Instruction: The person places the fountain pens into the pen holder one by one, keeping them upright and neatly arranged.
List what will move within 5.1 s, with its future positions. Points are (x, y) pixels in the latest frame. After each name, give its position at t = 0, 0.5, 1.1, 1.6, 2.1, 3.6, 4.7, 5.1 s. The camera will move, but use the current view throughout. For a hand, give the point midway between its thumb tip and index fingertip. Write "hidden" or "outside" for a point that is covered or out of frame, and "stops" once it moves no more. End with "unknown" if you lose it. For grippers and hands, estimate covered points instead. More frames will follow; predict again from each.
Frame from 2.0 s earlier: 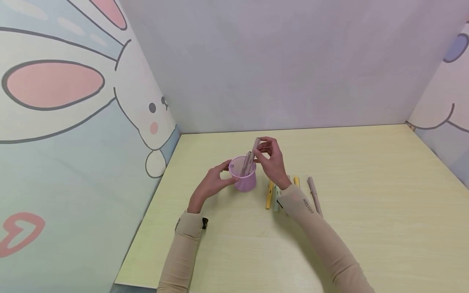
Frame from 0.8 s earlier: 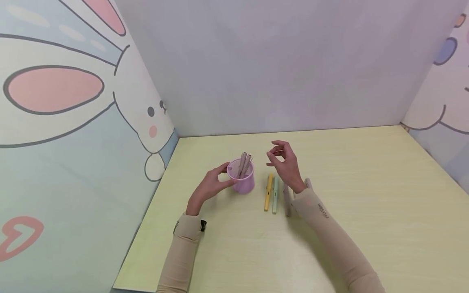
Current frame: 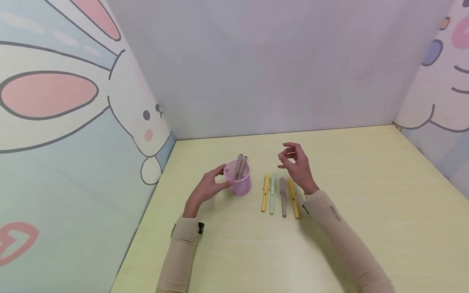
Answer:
right hand: (282, 150) (289, 154) (299, 155) (306, 159) (310, 165) (307, 182) (305, 185) (306, 186)

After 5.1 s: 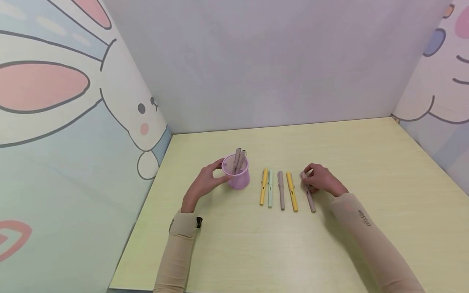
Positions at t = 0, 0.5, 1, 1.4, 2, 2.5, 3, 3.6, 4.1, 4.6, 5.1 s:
gray-mauve fountain pen: (309, 193) (310, 193) (310, 189) (309, 187) (306, 180) (303, 175) (299, 170) (294, 167) (287, 166) (282, 164) (278, 164)
right hand: (305, 180) (307, 178) (308, 174) (309, 172) (308, 165) (305, 160) (302, 155) (297, 152) (290, 150) (285, 148) (281, 149)

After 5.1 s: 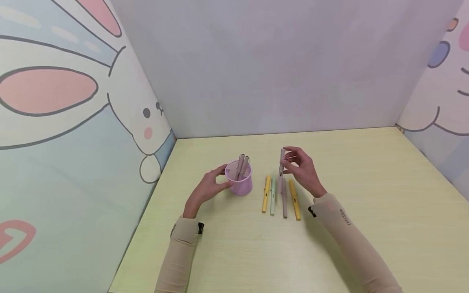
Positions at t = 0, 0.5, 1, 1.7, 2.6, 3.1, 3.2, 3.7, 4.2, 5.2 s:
gray-mauve fountain pen: (281, 170) (275, 169) (272, 166) (264, 161) (257, 155) (253, 156) (252, 156) (228, 171) stops
right hand: (284, 155) (280, 153) (277, 150) (270, 145) (265, 140) (260, 141) (259, 143) (256, 149) (268, 149) (287, 153)

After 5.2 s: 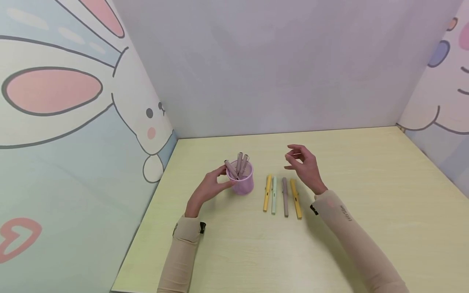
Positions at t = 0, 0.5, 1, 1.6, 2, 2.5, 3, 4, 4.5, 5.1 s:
right hand: (289, 152) (297, 156) (300, 164) (301, 176) (299, 180) (296, 184) stops

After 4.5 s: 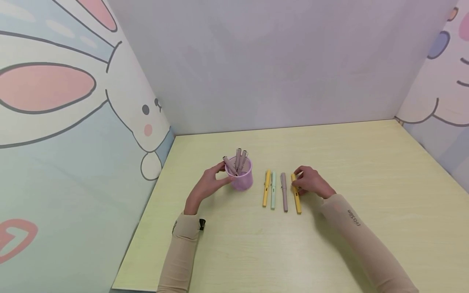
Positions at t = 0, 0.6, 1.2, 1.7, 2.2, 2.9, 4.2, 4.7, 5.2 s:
yellow fountain pen: (296, 194) (297, 192) (297, 188) (294, 180) (289, 172) (280, 166) (259, 155) (254, 152) (252, 151)
right hand: (295, 182) (296, 180) (297, 175) (296, 167) (291, 159) (282, 151) (264, 141) (260, 137) (259, 136)

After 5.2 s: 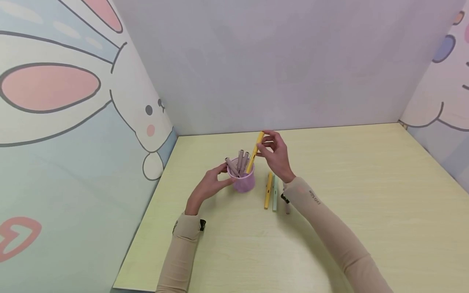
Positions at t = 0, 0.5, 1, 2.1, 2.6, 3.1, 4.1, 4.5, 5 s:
yellow fountain pen: (254, 152) (253, 155) (247, 163) stops
right hand: (261, 138) (257, 142) (256, 146) (284, 148) (293, 151) (296, 154) (298, 166) (297, 171) (295, 176)

